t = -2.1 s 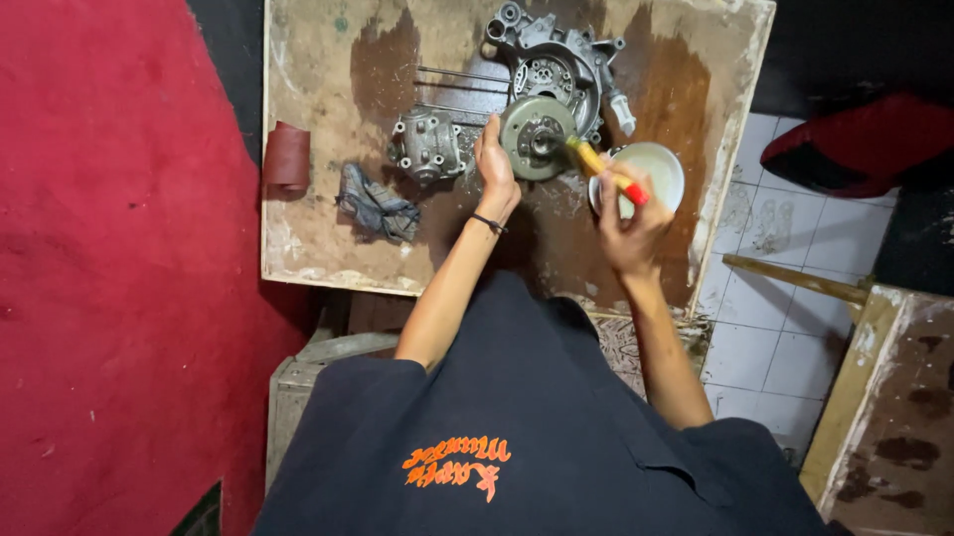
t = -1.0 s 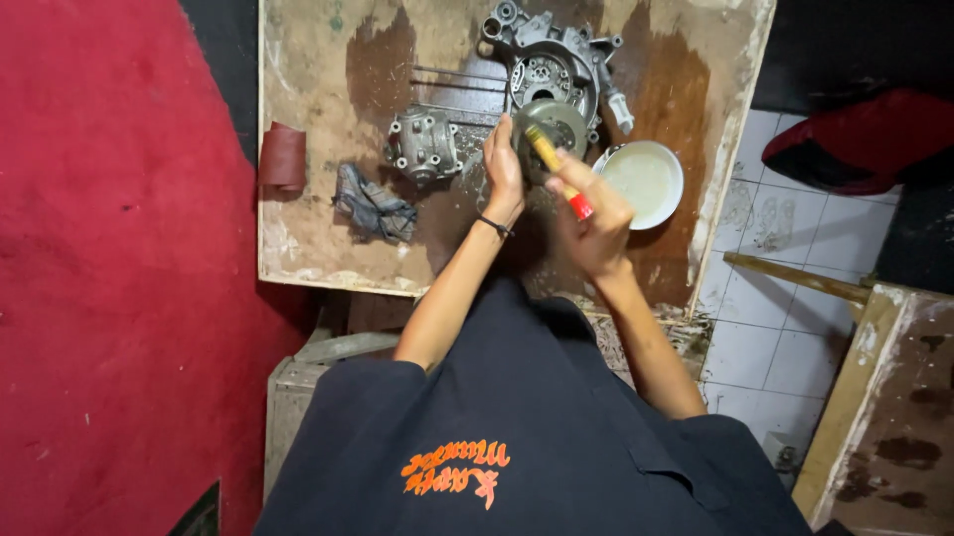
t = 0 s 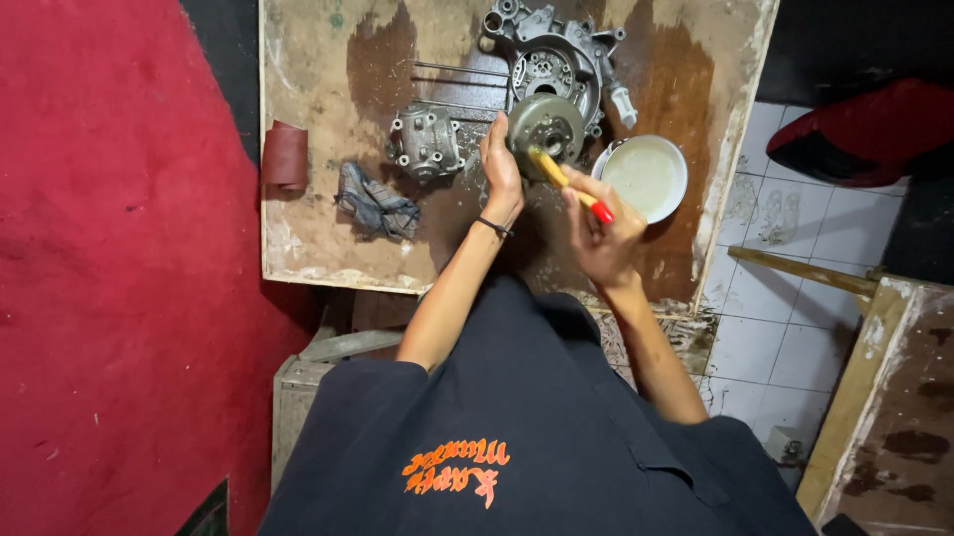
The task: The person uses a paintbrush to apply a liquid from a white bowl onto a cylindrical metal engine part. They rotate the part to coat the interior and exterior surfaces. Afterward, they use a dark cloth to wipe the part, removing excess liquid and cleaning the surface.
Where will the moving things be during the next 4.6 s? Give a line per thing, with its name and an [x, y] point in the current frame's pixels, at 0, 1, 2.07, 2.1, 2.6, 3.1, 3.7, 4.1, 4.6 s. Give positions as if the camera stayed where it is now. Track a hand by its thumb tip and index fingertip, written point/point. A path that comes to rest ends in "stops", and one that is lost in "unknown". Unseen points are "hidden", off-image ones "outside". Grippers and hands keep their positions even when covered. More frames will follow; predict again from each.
yellow paintbrush with red tip: [565, 182] [604, 171] [573, 150] [559, 161] [538, 190] [542, 194] [589, 192] [589, 194] [646, 155]
left hand: [497, 117]/[506, 112] [502, 118]/[510, 112] [508, 122]/[523, 119] [508, 122]/[524, 120] [503, 127]/[523, 134] [502, 127]/[519, 131] [489, 138]/[507, 126] [494, 141]/[514, 126] [508, 136]/[529, 122]
right hand: [580, 186]/[581, 175] [612, 182]/[615, 169] [578, 167]/[581, 154] [565, 173]/[567, 161] [551, 202]/[556, 187] [552, 208]/[555, 198] [600, 207]/[602, 197] [599, 214]/[602, 205] [672, 168]/[672, 163]

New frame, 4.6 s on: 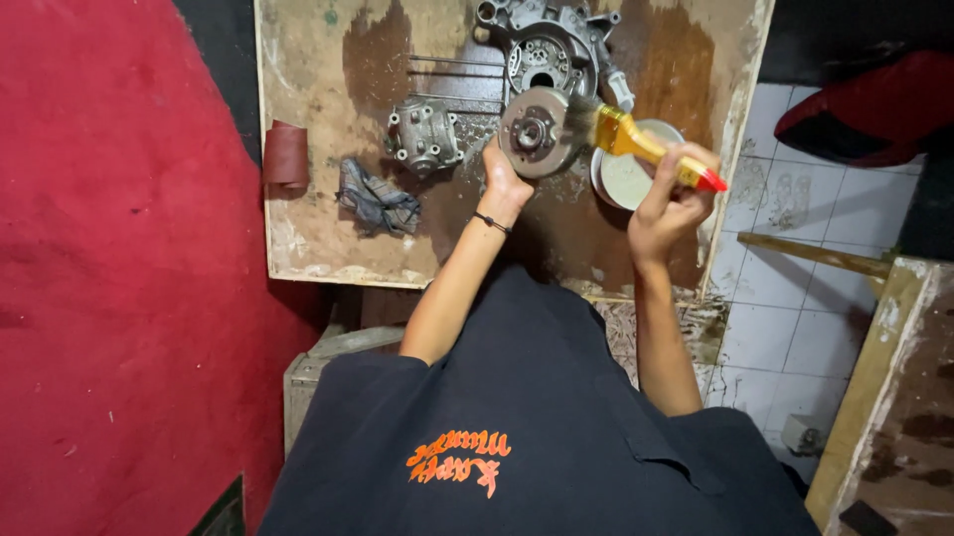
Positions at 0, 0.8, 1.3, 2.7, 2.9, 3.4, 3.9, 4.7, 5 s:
round metal flywheel rotor: [538, 132] [548, 143] [550, 141] [543, 141] [543, 137] [558, 151] [560, 126] [588, 132] [588, 139]
yellow paintbrush with red tip: [641, 143] [644, 131] [622, 148] [576, 133] [541, 165] [629, 137] [593, 123] [584, 184] [581, 190]
left hand: [506, 128]/[527, 113] [515, 126]/[543, 117] [511, 110]/[533, 135] [517, 111]/[538, 127] [495, 111]/[526, 125] [525, 108]/[530, 134] [524, 89]/[549, 101] [597, 186]/[573, 84] [570, 127]/[575, 98]
right hand: [668, 156]/[668, 151] [672, 139]/[671, 132] [626, 150]/[627, 142] [576, 141]/[575, 138] [533, 191]/[539, 174] [644, 109]/[632, 109] [535, 167]/[586, 82] [636, 108]/[599, 92] [642, 100]/[590, 102]

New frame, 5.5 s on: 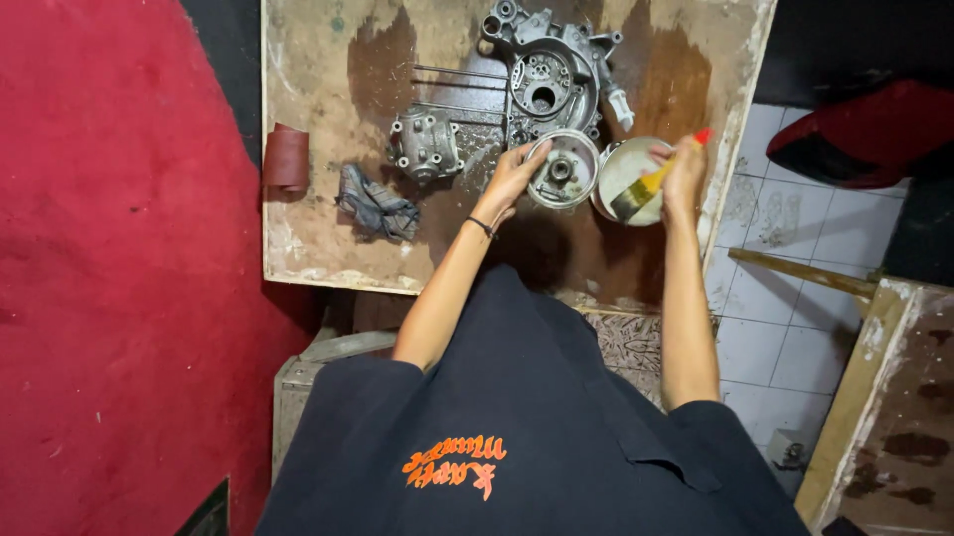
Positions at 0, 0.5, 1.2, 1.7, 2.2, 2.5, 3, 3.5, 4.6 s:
round metal flywheel rotor: [562, 168] [550, 162] [558, 149] [552, 131] [547, 133] [546, 137] [536, 131] [539, 135] [549, 147]
yellow paintbrush with red tip: [656, 179] [661, 171] [677, 161] [533, 160] [530, 143] [570, 140] [550, 167] [520, 157] [600, 138]
left hand: [550, 146]/[560, 146] [511, 122]/[552, 130] [521, 126]/[543, 125] [507, 117]/[530, 109] [504, 117]/[523, 108] [504, 114]/[523, 104] [488, 106]/[514, 99] [492, 108]/[518, 104] [517, 115]/[524, 113]
right hand: [690, 140]/[676, 139] [664, 168]/[670, 166] [704, 181]/[692, 168] [540, 178]/[543, 163] [532, 149]/[539, 135] [566, 152]/[568, 145] [554, 178]/[556, 169] [521, 177]/[523, 150] [610, 143]/[607, 143]

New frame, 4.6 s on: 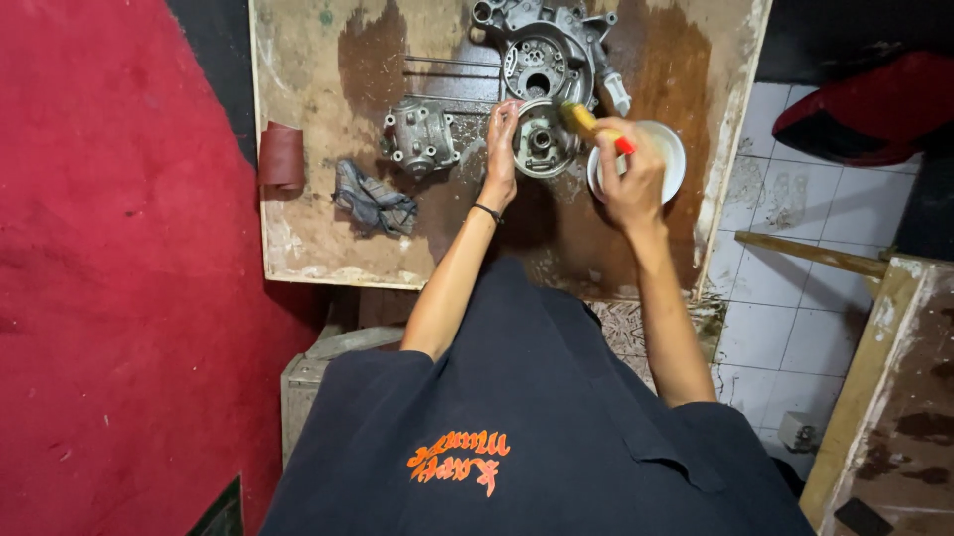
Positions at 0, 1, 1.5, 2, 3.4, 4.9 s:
yellow paintbrush with red tip: [595, 128] [591, 151] [576, 157] [559, 148] [638, 128] [620, 166]
left hand: [510, 107]/[518, 104] [507, 109]/[514, 103] [488, 108]/[518, 104] [484, 113]/[509, 104] [523, 118]/[520, 98] [518, 122]/[524, 112]
right hand: [606, 134]/[602, 134] [605, 163]/[599, 152] [584, 173]/[580, 164] [580, 158]/[574, 145] [656, 147]/[650, 129] [650, 173]/[639, 164]

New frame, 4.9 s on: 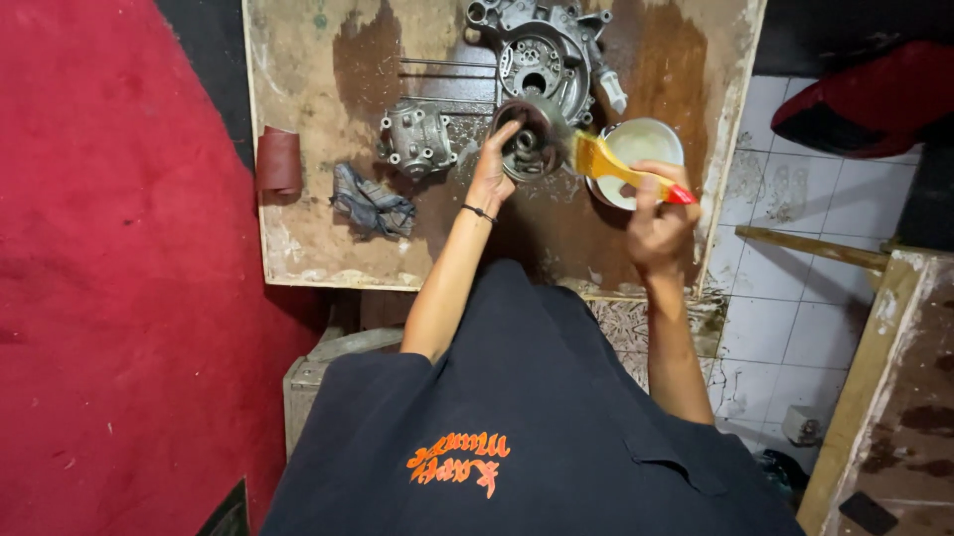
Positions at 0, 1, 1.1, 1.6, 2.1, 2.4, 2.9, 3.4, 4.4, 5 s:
round metal flywheel rotor: [529, 138] [529, 139] [528, 139] [532, 140] [533, 132] [530, 117] [530, 132] [534, 134] [530, 138] [538, 136]
yellow paintbrush with red tip: [619, 167] [602, 142] [619, 143] [622, 150] [627, 168] [649, 139] [617, 168] [632, 136] [569, 193] [568, 194]
left hand: [518, 124]/[524, 114] [521, 146]/[534, 124] [529, 144]/[535, 126] [530, 143]/[541, 124] [511, 115]/[507, 91] [515, 128]/[542, 121] [499, 93]/[555, 86] [497, 104]/[549, 88] [484, 105]/[553, 91] [493, 102]/[565, 91]
right hand: [649, 174]/[638, 165] [638, 134]/[626, 135] [663, 139]/[647, 136] [674, 153]/[657, 148] [669, 167]/[649, 167] [703, 151]/[681, 140] [668, 170]/[644, 167] [664, 134]/[657, 129] [582, 197]/[578, 197] [582, 189]/[581, 187]

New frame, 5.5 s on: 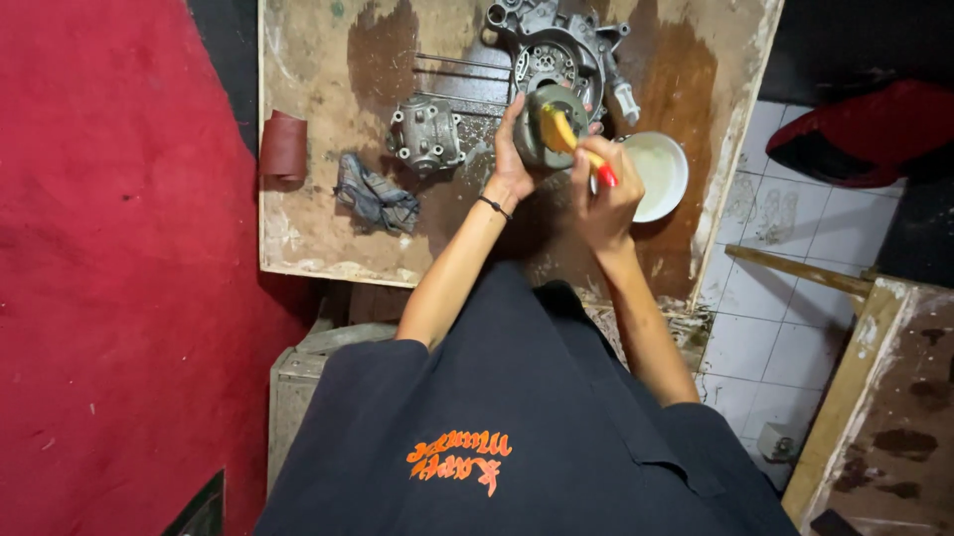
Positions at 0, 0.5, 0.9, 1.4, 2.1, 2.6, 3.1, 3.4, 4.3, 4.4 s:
yellow paintbrush with red tip: [575, 144] [628, 145] [622, 136] [602, 145] [629, 160] [618, 161] [608, 115] [542, 156] [539, 174] [585, 181]
left hand: [516, 94]/[571, 86] [510, 94]/[576, 81] [512, 93]/[566, 88] [511, 94]/[580, 83] [499, 93]/[558, 82] [491, 95]/[549, 78] [506, 99]/[555, 86] [510, 98]/[553, 92] [503, 101]/[546, 99] [502, 97]/[556, 93]
right hand: [585, 151]/[586, 146] [665, 151]/[654, 149] [629, 152]/[625, 144] [622, 151]/[619, 148] [638, 183]/[638, 179] [626, 176]/[627, 170] [604, 127]/[608, 122] [534, 178]/[547, 161] [543, 187]/[552, 179] [599, 185]/[598, 180]

